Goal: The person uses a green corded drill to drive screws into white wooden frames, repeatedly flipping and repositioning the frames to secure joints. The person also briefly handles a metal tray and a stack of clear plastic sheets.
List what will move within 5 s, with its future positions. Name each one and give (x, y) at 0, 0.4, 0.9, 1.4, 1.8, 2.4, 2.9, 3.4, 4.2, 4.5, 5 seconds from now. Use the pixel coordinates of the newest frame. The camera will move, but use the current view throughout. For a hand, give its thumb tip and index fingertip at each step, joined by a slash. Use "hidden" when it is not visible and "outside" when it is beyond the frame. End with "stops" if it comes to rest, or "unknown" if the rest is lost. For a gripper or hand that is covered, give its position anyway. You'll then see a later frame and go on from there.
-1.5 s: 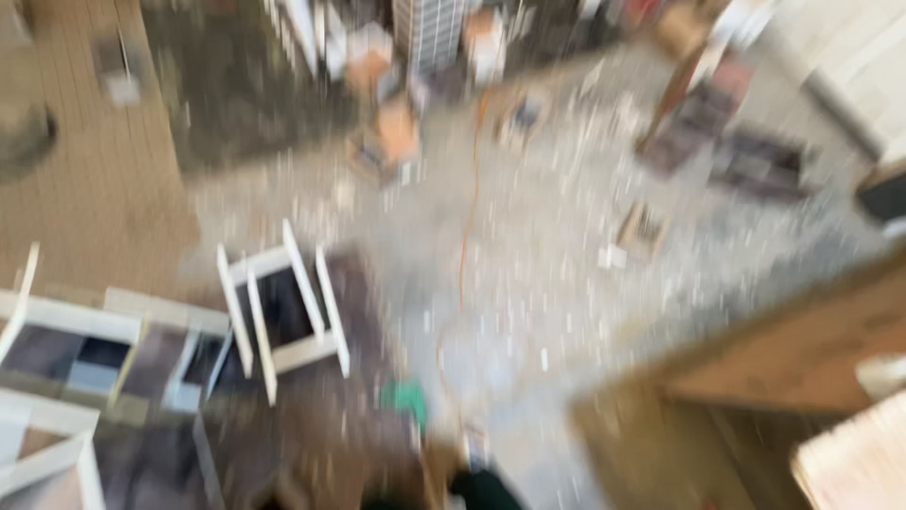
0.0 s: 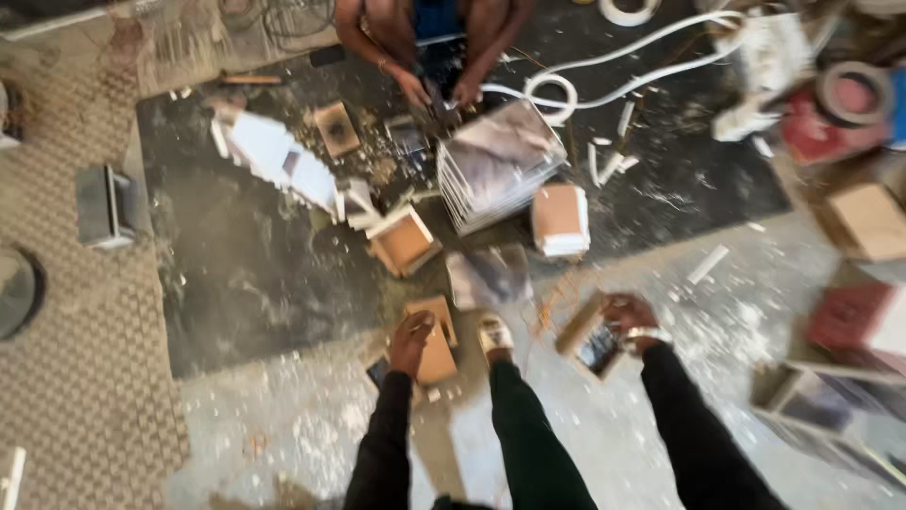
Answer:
brown marble-patterned tray with metal rail: (503, 153) (503, 153) (493, 153) (508, 213) (476, 370) outside outside outside outside outside outside
left hand: (437, 306)/(437, 298) (434, 145)/(433, 151) (467, 132)/(445, 135) (457, 213)/(436, 199) (423, 424)/(395, 398) outside outside outside outside outside outside
right hand: (589, 287)/(592, 283) (528, 119)/(535, 108) (505, 133)/(512, 112) (551, 214)/(557, 190) (537, 344)/(518, 317) outside outside outside outside outside outside

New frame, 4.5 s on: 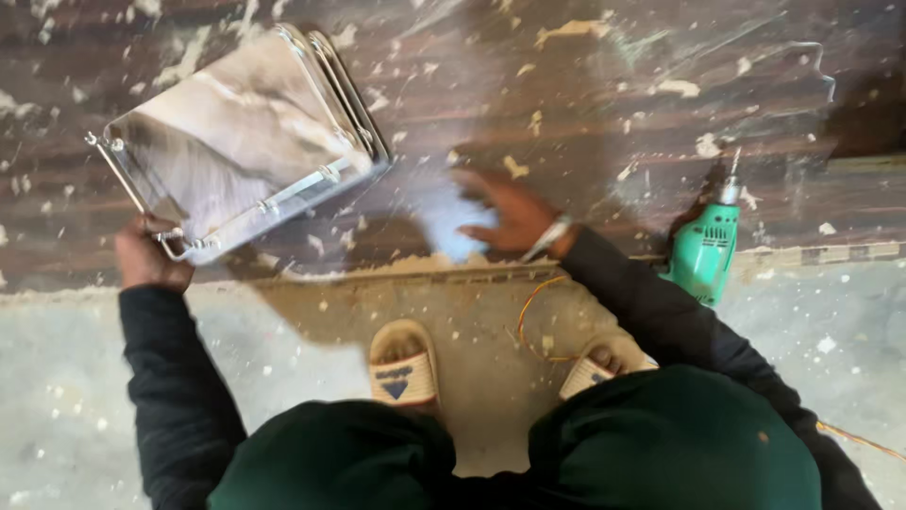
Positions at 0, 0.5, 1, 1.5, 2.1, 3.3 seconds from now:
brown marble-patterned tray with metal rail: (226, 144) (243, 152) (556, 123) (501, 165) (527, 130) (555, 169)
left hand: (165, 189)/(154, 195) (207, 260)/(218, 249) (503, 280)/(528, 261) (426, 249)/(379, 166) (431, 159)/(397, 113) (483, 212)/(471, 88)
right hand: (432, 232)/(419, 147) (543, 229)/(552, 170) (528, 242)/(575, 180) (512, 222)/(496, 193) (604, 163)/(623, 113) (655, 181)/(676, 132)

